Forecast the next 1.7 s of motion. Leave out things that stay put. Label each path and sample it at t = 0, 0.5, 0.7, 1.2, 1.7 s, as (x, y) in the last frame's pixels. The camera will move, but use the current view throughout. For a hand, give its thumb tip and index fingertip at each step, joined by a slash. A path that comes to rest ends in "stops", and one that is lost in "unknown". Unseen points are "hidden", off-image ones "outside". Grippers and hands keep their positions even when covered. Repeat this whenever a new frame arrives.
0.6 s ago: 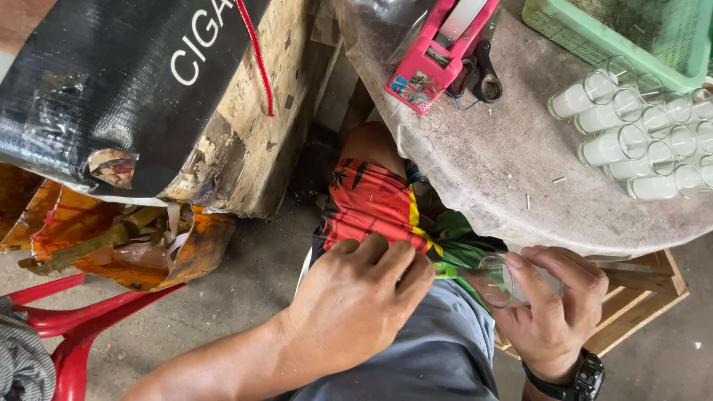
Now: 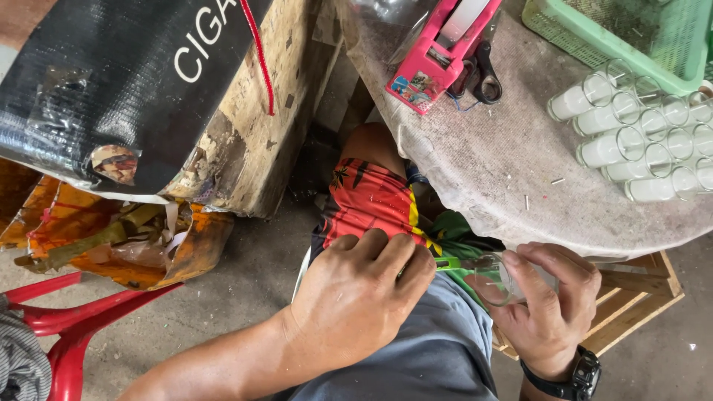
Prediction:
green-handled snips: (449, 265) (451, 270) (449, 275) (447, 273) (448, 280)
left hand: (410, 277)/(414, 266) (418, 278)/(416, 271) (419, 283)/(412, 281) (417, 280)/(409, 274) (432, 295)/(414, 281)
right hand: (472, 276)/(511, 258) (473, 279)/(511, 259) (472, 278)/(511, 258) (462, 281)/(502, 250) (464, 286)/(498, 250)

